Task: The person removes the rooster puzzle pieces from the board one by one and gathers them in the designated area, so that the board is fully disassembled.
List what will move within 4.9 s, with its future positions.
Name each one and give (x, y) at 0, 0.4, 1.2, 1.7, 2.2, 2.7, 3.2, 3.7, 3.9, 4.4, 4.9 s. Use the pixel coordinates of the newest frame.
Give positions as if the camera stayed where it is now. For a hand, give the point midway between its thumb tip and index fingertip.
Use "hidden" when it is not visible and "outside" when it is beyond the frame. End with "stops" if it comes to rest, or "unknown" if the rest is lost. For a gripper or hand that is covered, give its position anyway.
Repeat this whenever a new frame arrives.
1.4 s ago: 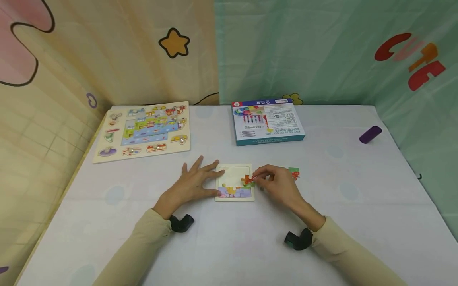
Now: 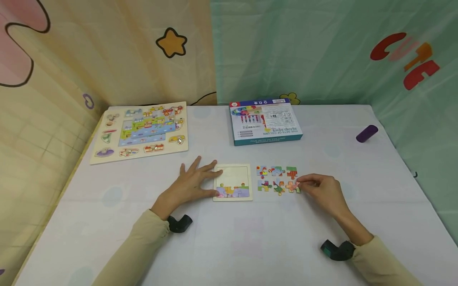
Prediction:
right hand: (300, 185) (299, 185) (296, 186) (296, 185) (284, 181) (235, 187) (224, 192) (225, 192) (225, 192) (224, 191) (229, 191)

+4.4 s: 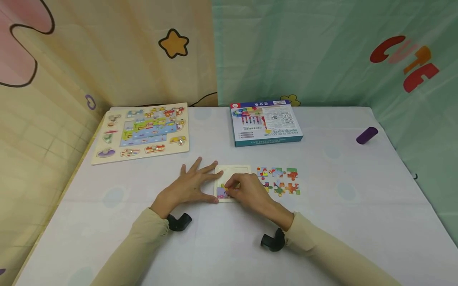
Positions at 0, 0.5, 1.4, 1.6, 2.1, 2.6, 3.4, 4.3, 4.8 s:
pink and purple corner puzzle piece: (223, 192) (227, 193) (264, 204) (264, 203) (264, 203) (264, 204) hidden hidden hidden
right hand: (225, 191) (230, 192) (269, 202) (269, 202) (269, 202) (268, 201) (237, 192) (237, 192) (245, 191)

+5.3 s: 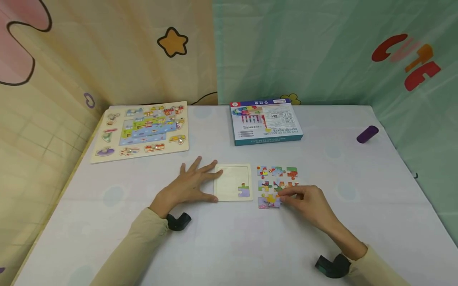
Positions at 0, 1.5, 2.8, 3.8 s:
purple and green corner puzzle piece: (244, 191) (244, 191) (246, 191) (298, 204)
right hand: (279, 199) (256, 191) (247, 187) (299, 197)

